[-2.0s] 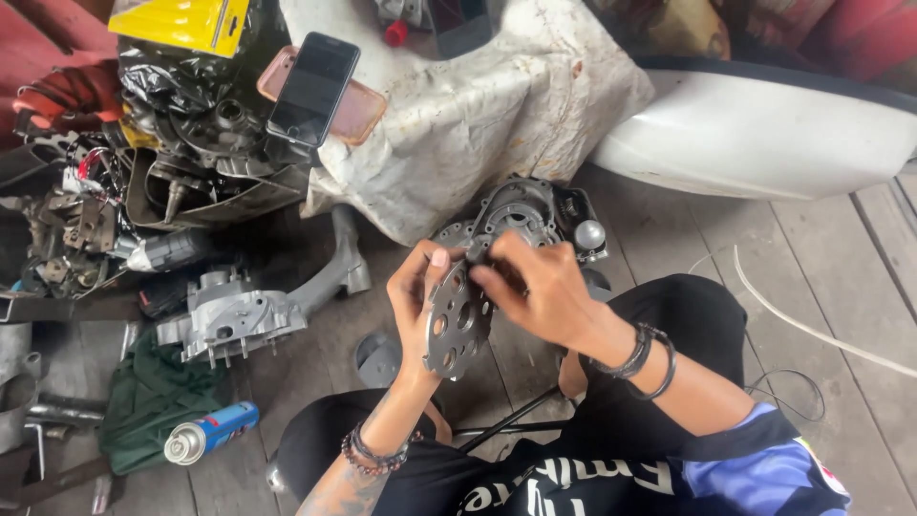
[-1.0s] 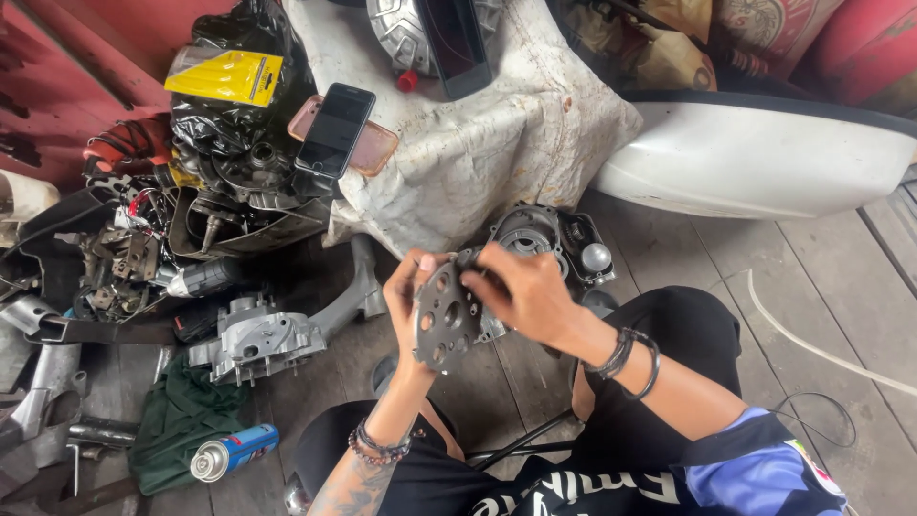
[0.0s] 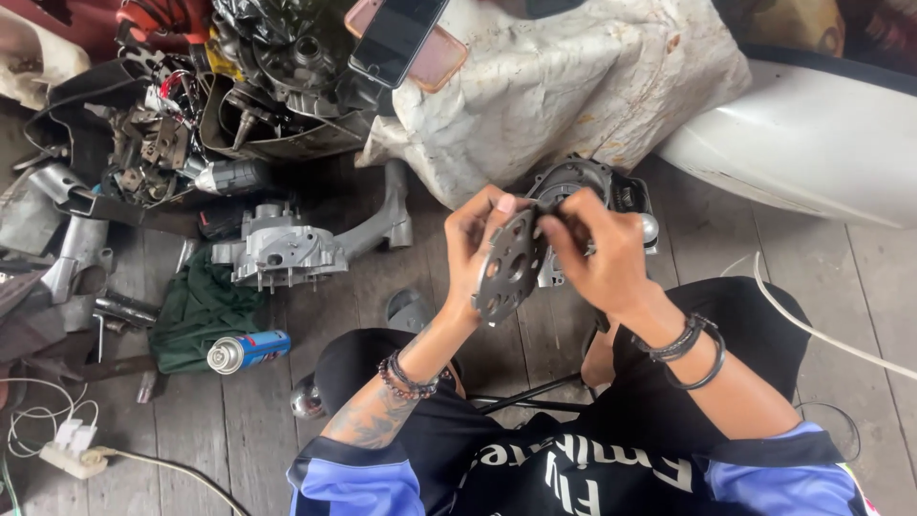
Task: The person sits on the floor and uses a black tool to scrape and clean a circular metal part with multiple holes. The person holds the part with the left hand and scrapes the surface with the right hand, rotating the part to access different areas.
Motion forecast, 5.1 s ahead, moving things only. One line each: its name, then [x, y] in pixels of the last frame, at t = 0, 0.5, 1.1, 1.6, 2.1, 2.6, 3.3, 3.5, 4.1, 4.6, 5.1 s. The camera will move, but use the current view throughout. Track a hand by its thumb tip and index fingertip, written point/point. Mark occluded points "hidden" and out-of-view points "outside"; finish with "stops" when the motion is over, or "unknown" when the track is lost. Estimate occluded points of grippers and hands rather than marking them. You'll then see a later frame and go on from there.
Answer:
long black scraping tool: [566, 225] [552, 254] [564, 236] [550, 251] [566, 225] [559, 239] [563, 233] [564, 232] [563, 236] [559, 241] [554, 251]
left hand: [513, 196]/[531, 217] [510, 193]/[533, 216] [511, 195]/[534, 215] [505, 193]/[527, 219] [511, 194]/[529, 220] [512, 193]/[531, 220] [511, 195]/[532, 218] [514, 196]/[535, 218] [520, 198]/[541, 229] stops
right hand: [548, 216]/[560, 229] [528, 245]/[543, 256] [541, 230]/[554, 242] [527, 245]/[542, 252] [545, 216]/[557, 226] [535, 232]/[551, 241] [539, 225]/[553, 237] [541, 225]/[555, 237] [535, 230]/[552, 230] [533, 237]/[549, 235] [527, 250]/[541, 247]

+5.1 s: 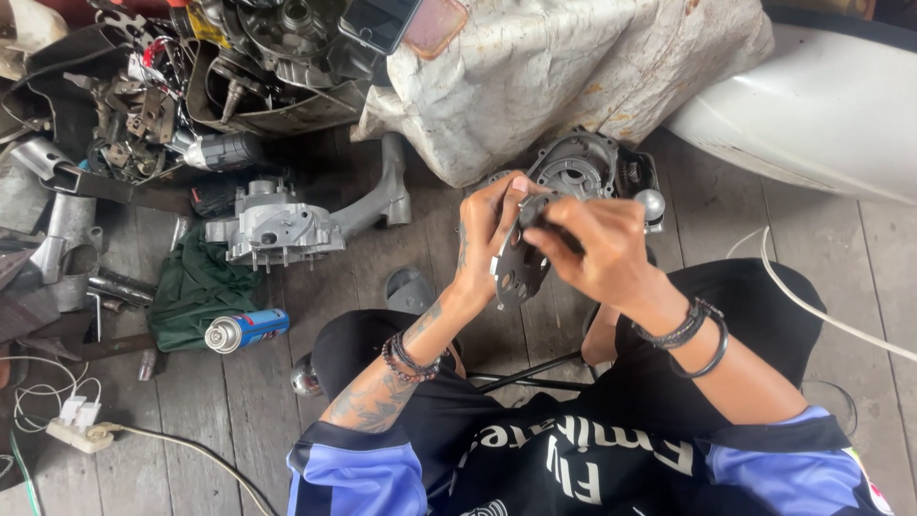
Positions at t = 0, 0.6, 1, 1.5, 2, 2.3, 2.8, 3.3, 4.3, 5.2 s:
right hand: [530, 230]/[545, 227] [532, 227]/[549, 222] [542, 215]/[557, 213] [532, 236]/[547, 233] [532, 247]/[546, 239] [540, 229]/[553, 224] [545, 217]/[556, 224] [534, 226]/[548, 236] [523, 231]/[539, 240] [537, 222]/[555, 229]

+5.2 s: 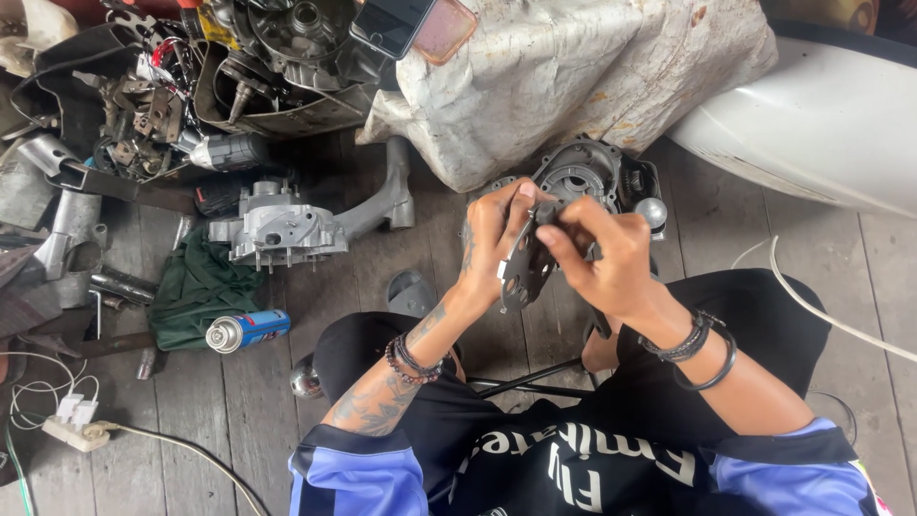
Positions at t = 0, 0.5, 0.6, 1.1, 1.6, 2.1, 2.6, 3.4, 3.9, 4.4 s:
round metal plate with holes: [526, 259] [526, 259] [526, 257] [537, 237] [521, 227] stops
long black scraping tool: [570, 229] [565, 239] [566, 237] [594, 201] [570, 216] [548, 247] [557, 241] [558, 241] [548, 256] [555, 244]
left hand: [523, 182]/[552, 215] [531, 177]/[555, 218] [533, 179]/[557, 218] [528, 188]/[555, 204] [525, 181]/[542, 182] [513, 186]/[528, 191] [528, 193]/[552, 210] stops
right hand: [543, 226]/[561, 234] [536, 234]/[550, 240] [538, 231]/[553, 237] [568, 193]/[577, 186] [548, 214]/[544, 202] [522, 240]/[522, 225] [528, 234]/[529, 217] [528, 235]/[528, 217] [517, 250]/[517, 236] [522, 236]/[525, 222]

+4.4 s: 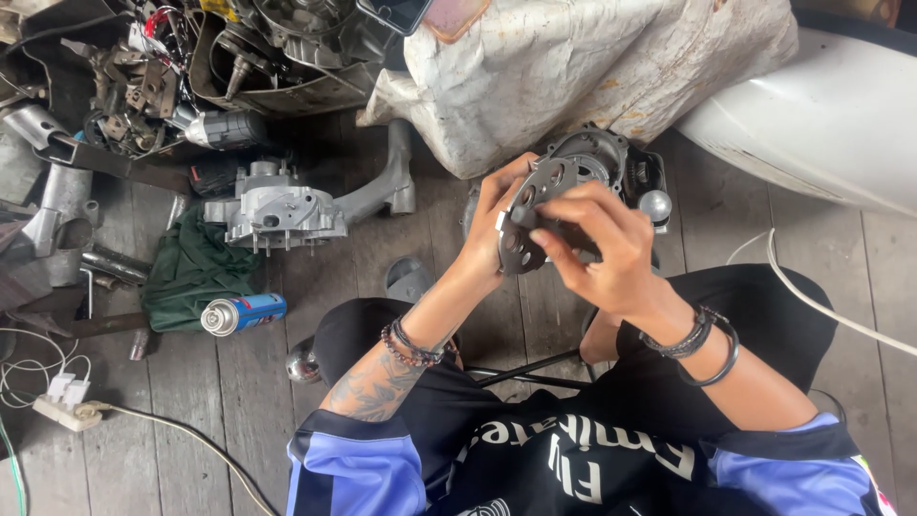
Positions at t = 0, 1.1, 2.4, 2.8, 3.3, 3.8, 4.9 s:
round metal plate with holes: [532, 212] [511, 192] [525, 201] [518, 198] [514, 195] [527, 200] [533, 204]
long black scraping tool: [569, 234] [552, 254] [553, 258] [550, 260] [551, 261] [566, 232] [572, 242]
left hand: [539, 178]/[560, 196] [487, 159]/[499, 157] [501, 162]/[515, 156] [496, 161]/[528, 161] [495, 164]/[503, 159] [505, 166]/[509, 164] [517, 168]/[521, 169]
right hand: [534, 224]/[538, 210] [519, 243]/[521, 231] [521, 248]/[522, 234] [517, 251]/[518, 239] [520, 249]/[515, 240] [536, 223]/[531, 210] [527, 243]/[515, 239]

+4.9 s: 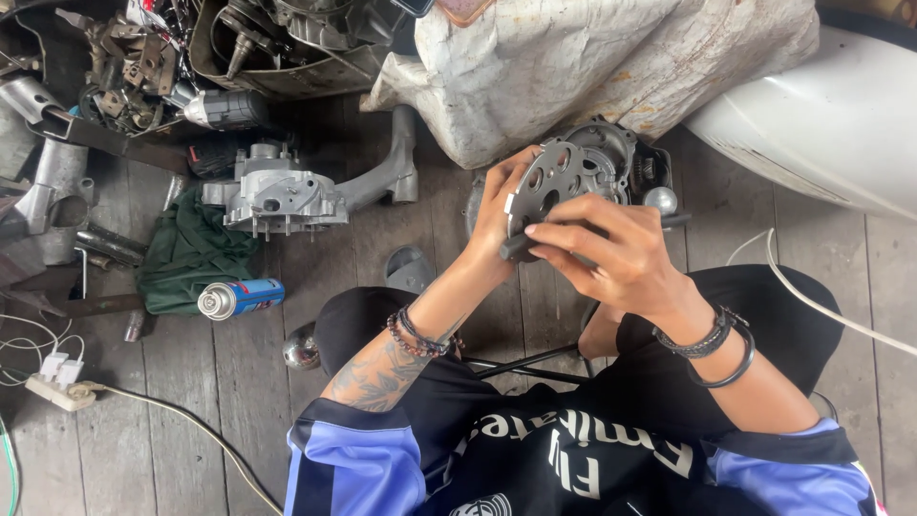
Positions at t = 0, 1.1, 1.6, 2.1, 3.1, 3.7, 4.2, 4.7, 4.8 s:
round metal plate with holes: [543, 196] [548, 206] [547, 204] [548, 205] [540, 200] [523, 190] [514, 189] stops
long black scraping tool: [585, 236] [605, 226] [600, 229] [597, 241] [579, 258] [579, 256] [590, 247] [631, 204] [660, 176]
left hand: [529, 158]/[531, 161] [540, 172]/[543, 166] [542, 166]/[545, 165] [535, 167]/[541, 165] [526, 155]/[545, 170] [499, 151]/[519, 146] [495, 132]/[523, 137] [513, 122]/[536, 115] [519, 124]/[541, 116]
right hand: [538, 236]/[527, 232] [551, 235]/[540, 233] [547, 242]/[533, 238] [546, 240]/[538, 230] [536, 249]/[530, 243] [537, 246]/[530, 244] [550, 240]/[542, 235] [584, 190]/[585, 179] [617, 161]/[621, 148]

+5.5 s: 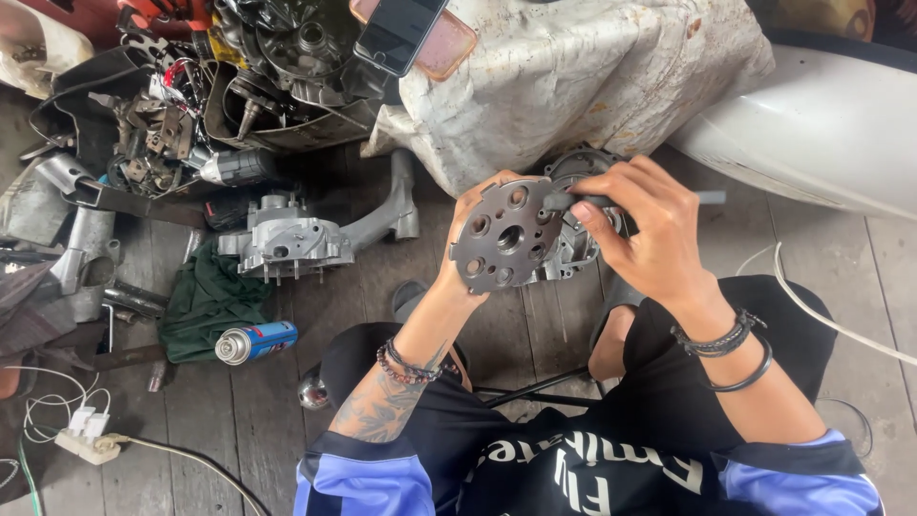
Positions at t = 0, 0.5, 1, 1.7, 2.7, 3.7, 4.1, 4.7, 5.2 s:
round metal plate with holes: [507, 235] [519, 249] [522, 252] [525, 250] [518, 249] [498, 234] [487, 235] [492, 234] [497, 237]
long black scraping tool: [616, 202] [632, 190] [640, 192] [647, 191] [651, 182] [604, 201] [595, 209] [596, 213] [604, 208]
left hand: [531, 189]/[546, 187] [524, 220]/[560, 207] [532, 220]/[567, 218] [528, 219]/[567, 212] [524, 218]/[560, 209] [498, 199]/[534, 188] [501, 194]/[525, 192] [499, 196]/[530, 189] [493, 207]/[531, 193]
right hand: [572, 198]/[573, 191] [575, 216]/[599, 175] [573, 225]/[602, 182] [574, 218]/[604, 181] [579, 205]/[614, 168] [553, 224]/[576, 197] [540, 227]/[568, 207] [543, 236]/[566, 211] [551, 230]/[578, 206]

